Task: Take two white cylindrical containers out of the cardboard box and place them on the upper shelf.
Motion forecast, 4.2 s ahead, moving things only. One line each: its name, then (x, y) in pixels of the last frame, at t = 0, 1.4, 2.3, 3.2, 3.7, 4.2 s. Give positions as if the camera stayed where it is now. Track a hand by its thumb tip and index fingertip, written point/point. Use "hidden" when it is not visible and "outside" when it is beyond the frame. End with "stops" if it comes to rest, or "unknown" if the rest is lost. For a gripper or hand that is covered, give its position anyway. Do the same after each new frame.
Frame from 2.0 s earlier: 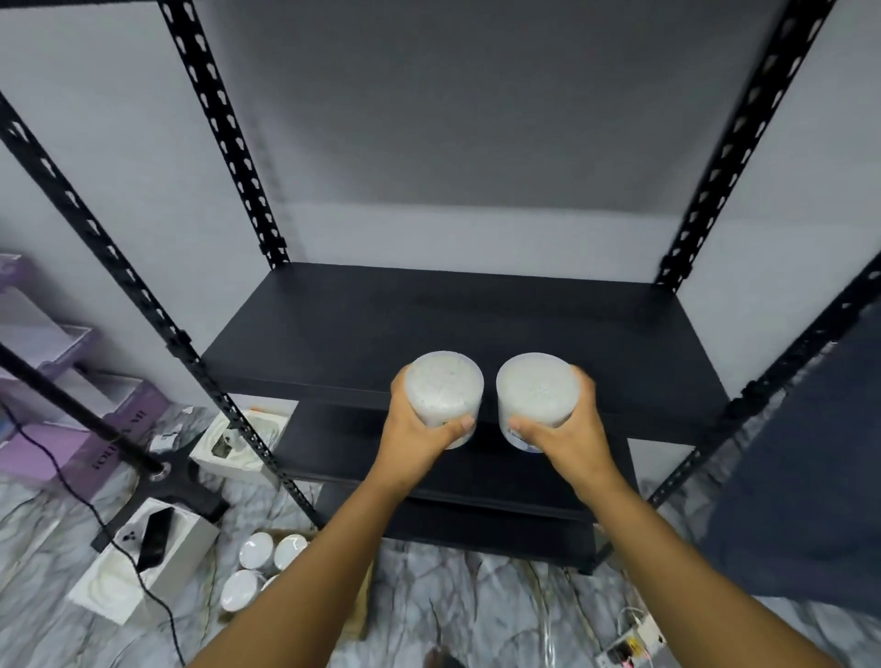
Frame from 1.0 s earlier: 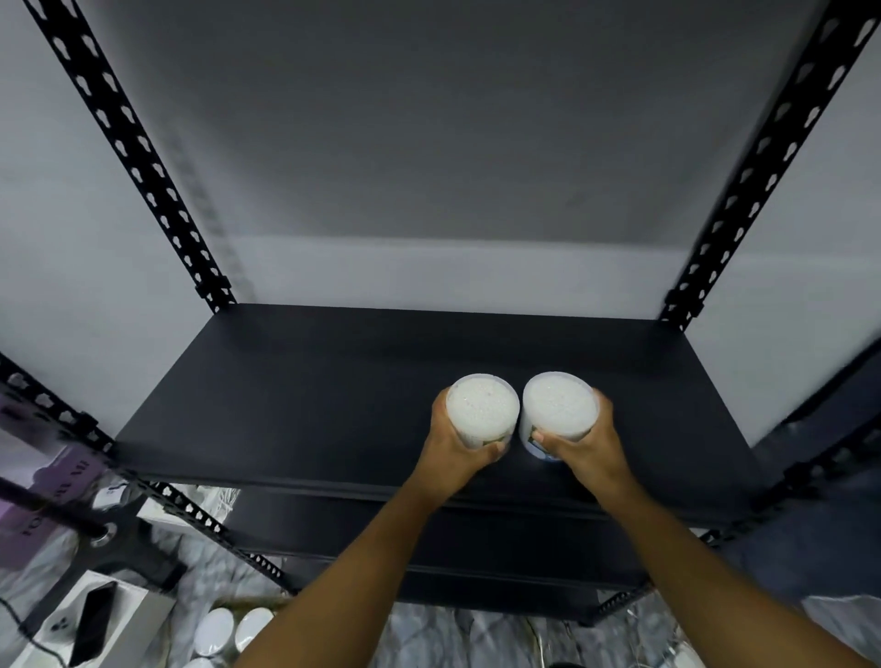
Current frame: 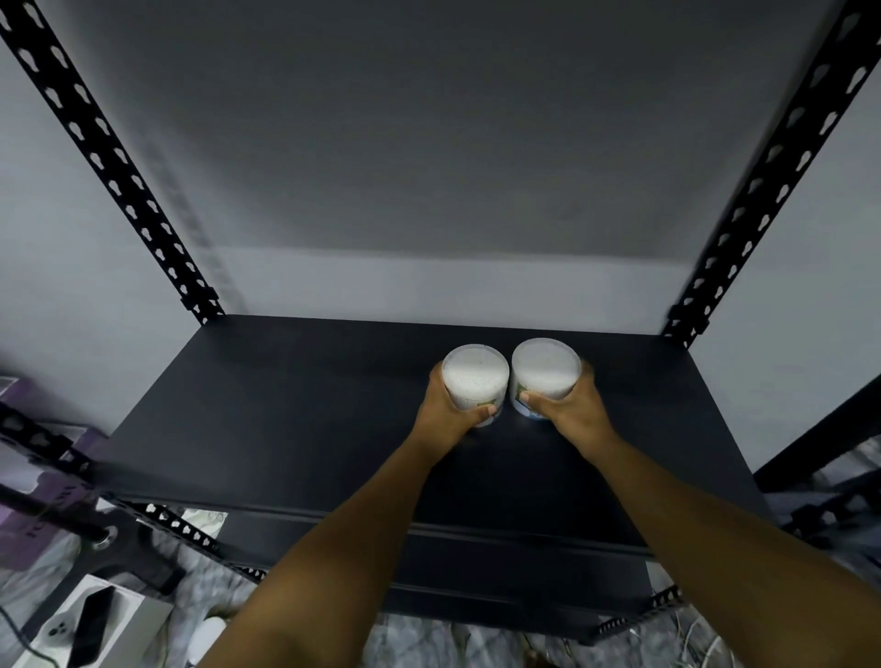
white cylindrical container: (475, 381) (476, 348) (475, 347) (475, 347) (475, 347) hidden
white cylindrical container: (545, 375) (543, 344) (539, 343) (539, 343) (539, 343) hidden
left hand: (495, 411)/(459, 360) (497, 372)/(457, 330) (480, 378)/(432, 343) (441, 597)/(401, 532) outside outside
right hand: (521, 398)/(562, 354) (524, 366)/(548, 330) (520, 383)/(554, 344) (500, 595)/(522, 523) outside/(355, 633) outside/(180, 648)

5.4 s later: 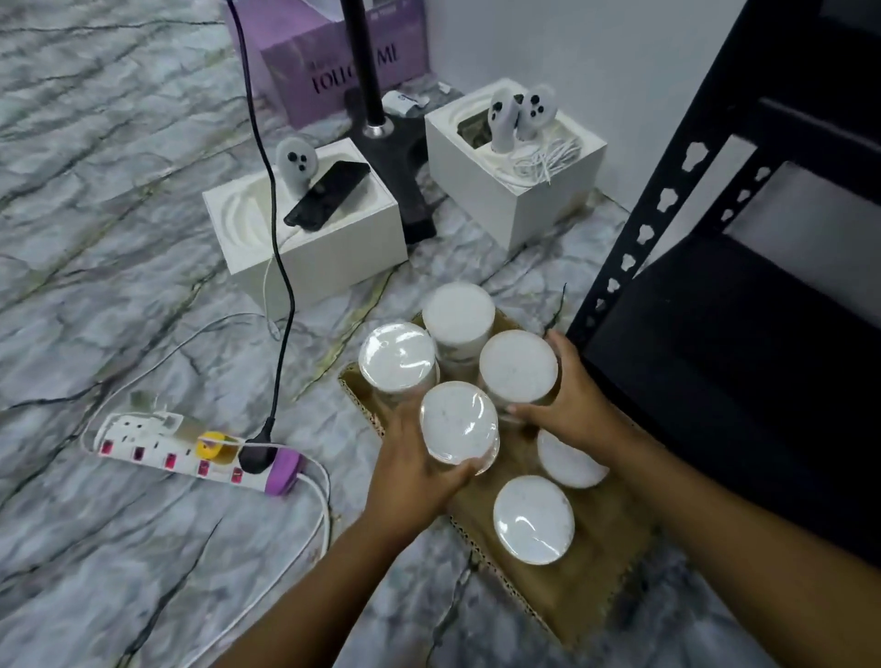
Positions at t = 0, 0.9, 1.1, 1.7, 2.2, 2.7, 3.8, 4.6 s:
white cylindrical container: (458, 426) (456, 425) (453, 414) (415, 344) hidden hidden hidden hidden
white cylindrical container: (518, 370) (529, 378) (539, 376) (581, 313) hidden hidden hidden hidden
left hand: (487, 461)/(439, 385) (488, 477)/(431, 401) (490, 467)/(430, 379) (468, 399)/(377, 292) unknown
right hand: (506, 407)/(541, 332) (506, 420)/(550, 352) (512, 422)/(560, 343) (542, 376)/(606, 260) unknown

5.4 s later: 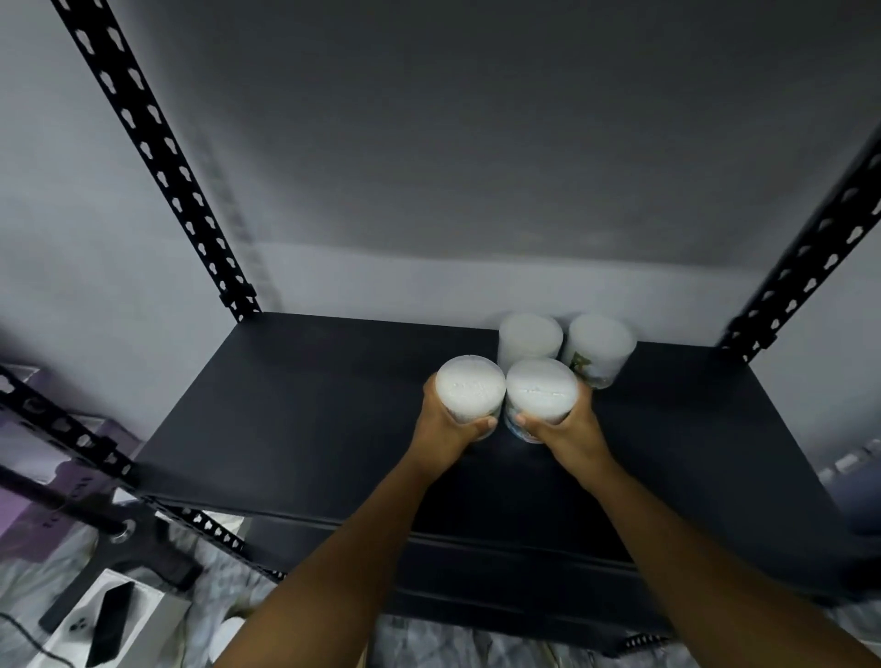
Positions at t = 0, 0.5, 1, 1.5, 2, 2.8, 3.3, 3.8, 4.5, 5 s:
white cylindrical container: (529, 340) (526, 322) (524, 317) (524, 317) (524, 317) (524, 317) (524, 317) (524, 317) (524, 317) hidden
white cylindrical container: (469, 393) (471, 372) (472, 360) (471, 356) (471, 354) (475, 346) (478, 356) stops
white cylindrical container: (541, 397) (538, 373) (537, 367) (540, 366) (551, 365) stops
left hand: (497, 424)/(454, 371) (492, 402)/(454, 353) (492, 386)/(449, 343) (491, 384)/(449, 339) (492, 382)/(450, 336) (497, 379)/(456, 331) (482, 396)/(456, 357) (505, 458)/(471, 404) outside/(339, 619) outside
right hand: (516, 421)/(556, 371) (516, 396)/(546, 351) (515, 387)/(547, 343) (518, 387)/(551, 344) (529, 386)/(562, 345) (529, 385)/(561, 343) (547, 404)/(580, 361) (564, 456)/(588, 412) outside/(468, 580) outside

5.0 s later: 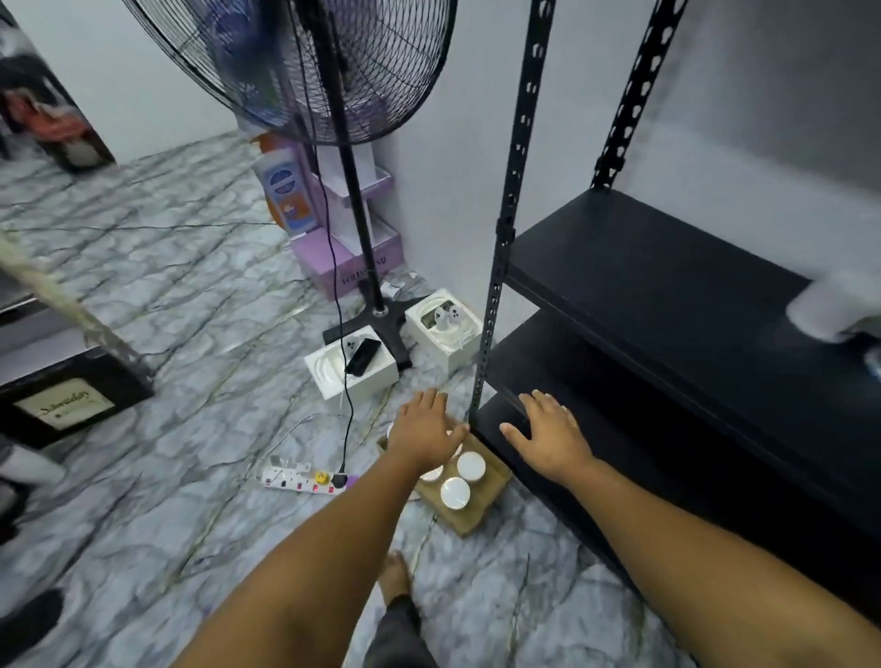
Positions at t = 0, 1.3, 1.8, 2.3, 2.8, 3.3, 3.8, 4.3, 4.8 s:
white cylindrical container: hidden (397, 433) (396, 436) (395, 433) (393, 428) (389, 420) (382, 399) (388, 365) (380, 350)
white cylindrical container: hidden (414, 417) (416, 418) (415, 419) (418, 417) (414, 412) (412, 388) (431, 355) (437, 340)
left hand: (466, 422)/(445, 390) (406, 439)/(387, 420) (402, 450)/(380, 423) (407, 445)/(385, 425) (406, 440)/(384, 420) (403, 432)/(380, 411) (396, 414)/(374, 390) (408, 387)/(379, 356) (401, 384)/(372, 334)
right hand: (504, 422)/(524, 391) (414, 430)/(422, 406) (414, 432)/(425, 405) (412, 432)/(422, 406) (414, 431)/(426, 404) (411, 426)/(423, 400) (407, 410)/(423, 378) (424, 384)/(445, 346) (424, 376)/(469, 331)

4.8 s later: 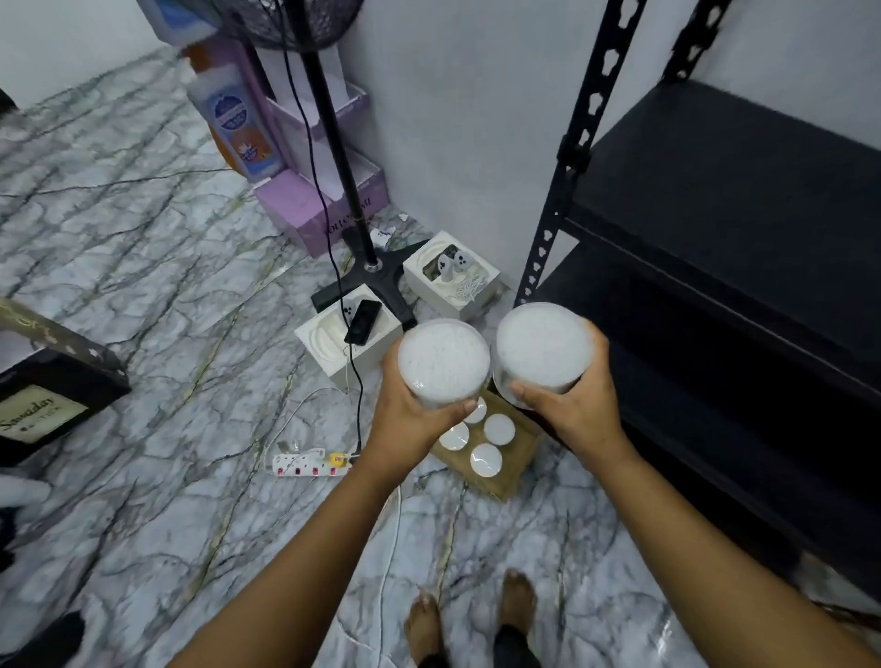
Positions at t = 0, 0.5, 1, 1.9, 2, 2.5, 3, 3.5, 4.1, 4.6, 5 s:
white cylindrical container: (443, 364) (567, 384) outside outside outside (872, 205) outside (873, 148) (871, 124) (866, 116) (862, 114)
white cylindrical container: (542, 351) (720, 424) outside outside outside outside outside outside outside outside outside
left hand: (475, 407)/(421, 333) (597, 450)/(547, 341) outside/(859, 309) outside outside/(878, 185) outside/(859, 169) outside/(871, 137) outside/(859, 118) outside/(857, 94) outside/(851, 88) (876, 151)/(845, 86)
right hand: (506, 390)/(564, 318) (656, 463)/(764, 381) outside outside outside outside outside outside outside outside outside

